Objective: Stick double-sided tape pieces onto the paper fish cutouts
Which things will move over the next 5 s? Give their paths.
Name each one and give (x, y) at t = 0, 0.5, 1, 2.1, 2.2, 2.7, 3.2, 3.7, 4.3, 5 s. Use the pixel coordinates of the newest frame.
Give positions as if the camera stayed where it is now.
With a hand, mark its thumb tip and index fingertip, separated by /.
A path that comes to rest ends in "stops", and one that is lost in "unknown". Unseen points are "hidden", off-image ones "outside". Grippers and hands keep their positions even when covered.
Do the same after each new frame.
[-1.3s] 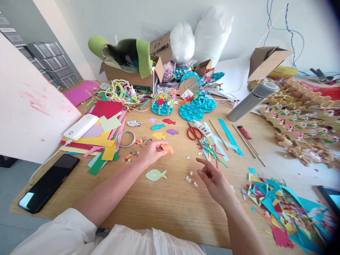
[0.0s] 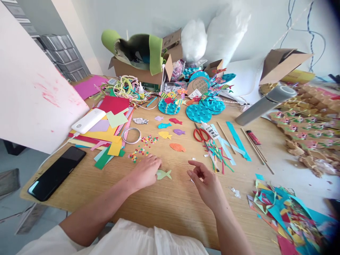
light green paper fish: (162, 174) (161, 153) (160, 152) (162, 147) (161, 147) (161, 149) (160, 150) stops
left hand: (153, 173)/(160, 171) (161, 157)/(160, 157) (162, 154)/(161, 154) (160, 148)/(163, 144) (160, 147)/(162, 144) (163, 150)/(163, 145) (165, 152)/(164, 147) (165, 154)/(163, 148) (165, 155)/(164, 149) (166, 156)/(164, 150)
right hand: (189, 170)/(188, 163) (182, 148)/(183, 153) (166, 151)/(167, 154) (167, 149)/(167, 152) (167, 150)/(167, 152) (167, 152)/(165, 154) (166, 152)/(164, 154) stops

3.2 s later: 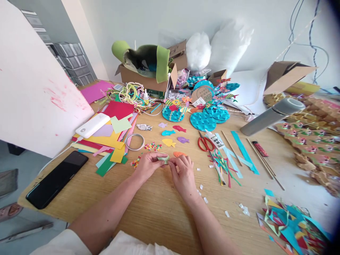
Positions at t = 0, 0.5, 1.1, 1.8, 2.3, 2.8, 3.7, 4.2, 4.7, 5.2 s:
left hand: (169, 162)/(168, 156) (169, 163)/(167, 157) (169, 164)/(168, 158) (171, 166)/(168, 159) (170, 167)/(167, 160) (170, 167)/(168, 160) (167, 167)/(168, 160) (167, 160)/(166, 157) (169, 165)/(166, 150) (165, 158)/(164, 148)

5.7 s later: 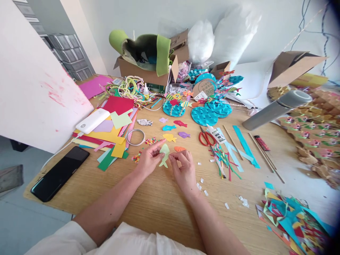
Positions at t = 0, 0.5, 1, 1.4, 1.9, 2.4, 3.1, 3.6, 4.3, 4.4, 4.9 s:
light green paper fish: (165, 153) (166, 157) (165, 157) (165, 159) stops
left hand: (167, 154)/(166, 140) (169, 157)/(169, 150) (167, 158)/(169, 152) stops

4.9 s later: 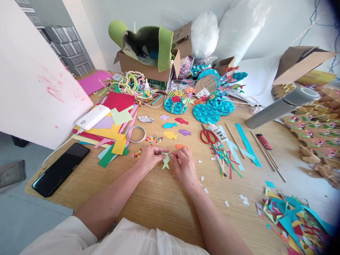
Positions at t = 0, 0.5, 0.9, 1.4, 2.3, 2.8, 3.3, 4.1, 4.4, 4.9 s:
light green paper fish: (166, 159) (166, 159) (166, 159) (166, 158) (167, 156) (167, 156) (166, 156) (166, 155) (167, 151) (167, 152)
left hand: (168, 157)/(170, 152) (169, 157)/(170, 152) (169, 157)/(170, 151) (166, 155)/(170, 150) (164, 153)/(170, 150) (164, 153)/(170, 150) (164, 153)/(171, 150) stops
right hand: (172, 154)/(170, 157) (173, 154)/(170, 158) (173, 154)/(168, 158) (173, 154)/(170, 157) (175, 153)/(172, 156) (174, 153)/(171, 156) (174, 153)/(171, 156) (174, 153)/(171, 156) (183, 153)/(176, 149) (172, 155)/(167, 154)

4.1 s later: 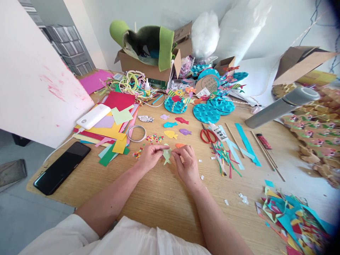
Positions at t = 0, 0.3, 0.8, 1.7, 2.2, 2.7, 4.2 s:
light green paper fish: (166, 154) (167, 150) (168, 151) (168, 152) (168, 153) (170, 155) (167, 166)
left hand: (164, 151)/(171, 147) (165, 150)/(170, 145) (167, 151)/(172, 146) (169, 151)/(171, 146) (169, 151)/(170, 146) (171, 154)/(173, 149) (160, 164)/(160, 165)
right hand: (175, 152)/(172, 155) (183, 152)/(176, 148) (172, 154)/(168, 153) (172, 155)/(168, 158) (209, 168)/(208, 172) (219, 182)/(212, 181) (178, 175)/(172, 177)

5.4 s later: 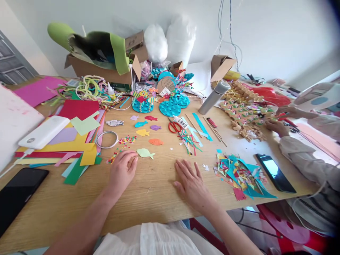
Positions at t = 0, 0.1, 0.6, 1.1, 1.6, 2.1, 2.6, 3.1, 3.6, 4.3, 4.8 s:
light green paper fish: (144, 153) (144, 153) (144, 153) (144, 153) (144, 153) (144, 153) (144, 153) (144, 153) (144, 153) (144, 153) (147, 146)
white tape backing scraps: hidden (180, 172) (181, 173) (182, 174) (191, 172) (200, 171) (209, 169) stops
left hand: (136, 157)/(138, 156) (136, 157)/(139, 156) (135, 157)/(138, 156) (136, 158)/(138, 156) (135, 158)/(138, 156) (133, 157)/(136, 153) (132, 161)/(141, 156) (136, 163)/(143, 156) (139, 163)/(144, 157) (143, 161)/(145, 155) (146, 156)/(147, 151)
right hand: (174, 179)/(173, 163) (177, 172)/(177, 159) (169, 162)/(170, 151) (179, 184)/(183, 166) (195, 181)/(202, 163) (198, 183)/(204, 165) (174, 168)/(171, 159) (154, 166)/(151, 157) (163, 152)/(161, 144) (166, 142)/(164, 136) (159, 158)/(155, 151)

